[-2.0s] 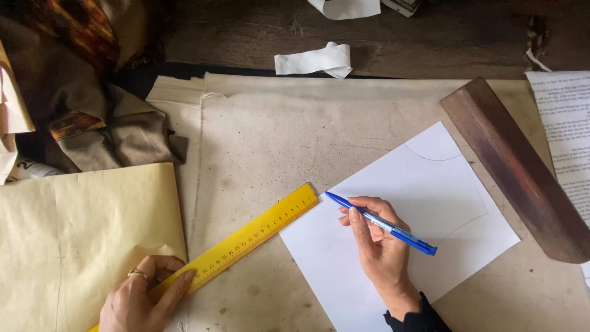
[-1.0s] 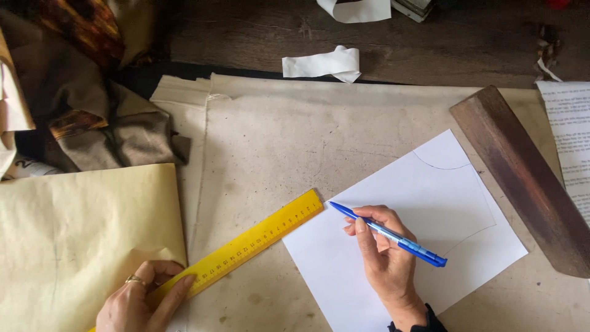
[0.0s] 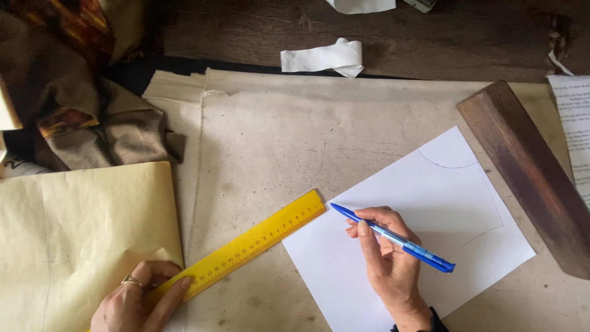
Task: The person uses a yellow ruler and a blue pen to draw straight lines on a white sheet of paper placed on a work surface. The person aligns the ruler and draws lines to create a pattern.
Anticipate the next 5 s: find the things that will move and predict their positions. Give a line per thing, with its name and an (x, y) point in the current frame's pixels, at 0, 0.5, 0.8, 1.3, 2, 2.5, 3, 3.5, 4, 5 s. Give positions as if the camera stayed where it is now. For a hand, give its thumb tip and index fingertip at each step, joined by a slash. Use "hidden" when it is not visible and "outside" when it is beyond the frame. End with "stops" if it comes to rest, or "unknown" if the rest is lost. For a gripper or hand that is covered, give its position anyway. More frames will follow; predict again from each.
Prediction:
blue ballpoint pen: (392, 237) (394, 238) (393, 238) (399, 230) (394, 227) (397, 227) (397, 228) (397, 228) (392, 229) (408, 233)
right hand: (361, 226)/(357, 216) (362, 226)/(358, 215) (362, 227)/(358, 216) (367, 220)/(361, 210) (364, 218)/(358, 210) (366, 219)/(361, 212) (365, 221)/(360, 212) (366, 220)/(362, 212) (360, 222)/(355, 212) (377, 225)/(372, 218)

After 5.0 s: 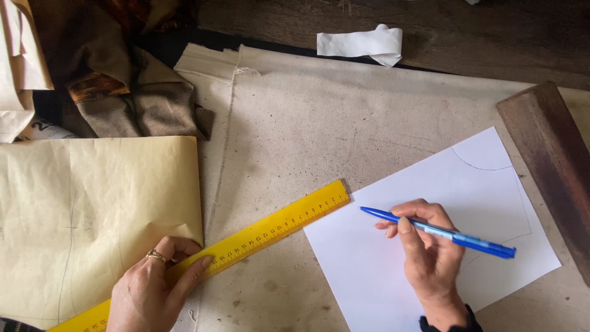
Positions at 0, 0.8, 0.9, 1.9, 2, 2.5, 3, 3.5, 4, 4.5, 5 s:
yellow ruler: (227, 252) (222, 264) (239, 294) (266, 331) (266, 330) (266, 331) (266, 331) (267, 331) (267, 329) (266, 328) (157, 242)
blue ballpoint pen: (437, 231) (456, 274) (464, 282) (472, 324) (471, 323) (471, 323) (470, 323) (471, 323) (470, 321) (466, 316) outside
left hand: (204, 262)/(194, 257) (207, 278)/(195, 266) (224, 307)/(213, 295) outside outside outside outside outside outside outside (150, 257)/(131, 236)
right hand: (404, 220)/(398, 213) (426, 264)/(418, 253) (430, 271)/(424, 259) (437, 311)/(430, 297) (437, 310)/(430, 296) (436, 311)/(429, 296) (437, 311)/(428, 296) (437, 309)/(429, 297) (437, 310)/(428, 297) (434, 307)/(426, 294) (488, 324)/(472, 300)

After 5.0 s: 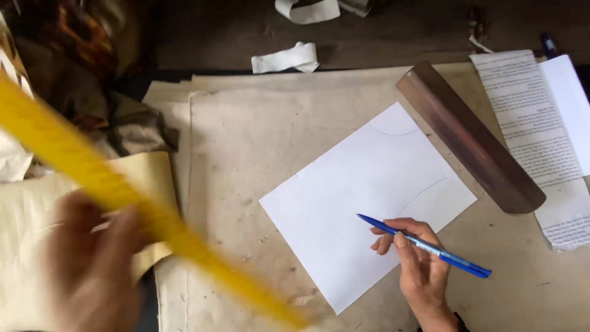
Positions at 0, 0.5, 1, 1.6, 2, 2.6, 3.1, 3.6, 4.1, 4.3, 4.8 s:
yellow ruler: (134, 205) (304, 205) (300, 196) stops
blue ballpoint pen: (424, 245) (423, 268) (380, 280) stops
left hand: (129, 213)/(115, 203) (301, 205)/(283, 203) (316, 216)/(289, 173) stops
right hand: (396, 236)/(388, 225) (407, 250)/(399, 230) (348, 306)/(363, 277) (353, 301)/(364, 278) (353, 295)/(363, 274) (353, 297)/(362, 275) (352, 296)/(363, 277) stops

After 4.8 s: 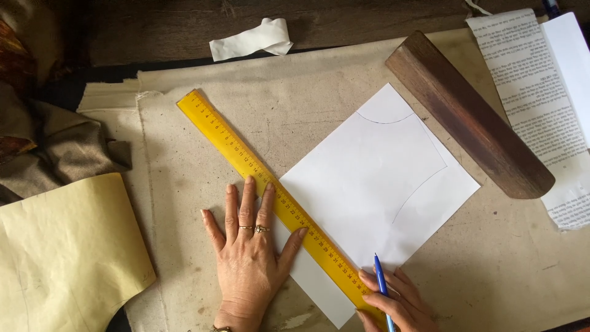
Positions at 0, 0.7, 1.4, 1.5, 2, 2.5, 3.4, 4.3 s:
yellow ruler: (284, 208) (284, 207) (286, 215) (286, 214) (284, 215) (286, 216) (280, 209) (141, 294)
blue ballpoint pen: (384, 294) (385, 295) (372, 233) (344, 214) (320, 204) (420, 294) (370, 277) (360, 229)
left hand: (304, 230)/(269, 185) (305, 229)/(269, 185) (309, 233)/(268, 186) (310, 233)/(268, 185) (311, 236)/(265, 187) (315, 236)/(265, 190) (237, 275)/(229, 241) (136, 302)/(123, 299)
right hand: (351, 312)/(366, 295) (353, 310)/(366, 296) (340, 229)/(330, 208) (318, 218)/(308, 196) (298, 208)/(286, 189) (382, 288)/(372, 280) (368, 291)/(361, 288) (337, 224)/(319, 208)

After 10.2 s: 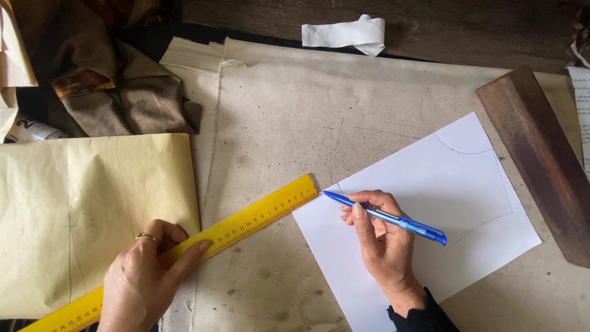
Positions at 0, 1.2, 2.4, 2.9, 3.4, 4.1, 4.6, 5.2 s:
yellow ruler: (192, 249) (192, 250) (209, 235) (208, 233) (207, 230) (206, 230) (205, 230) (203, 241)
blue ballpoint pen: (385, 216) (382, 217) (403, 219) (389, 221) (390, 222) (390, 221) (390, 221) (402, 211)
left hand: (203, 244)/(180, 247) (203, 245)/(180, 248) (221, 230)/(198, 232) (222, 227)/(197, 230) (222, 224)/(196, 230) (220, 225)/(196, 227) (218, 226)/(195, 229) (186, 255)/(185, 245)
right hand: (356, 210)/(352, 199) (353, 210)/(349, 202) (375, 207)/(373, 195) (360, 211)/(357, 202) (359, 212)/(357, 206) (360, 212)/(357, 206) (361, 211)/(357, 206) (379, 203)/(367, 193)

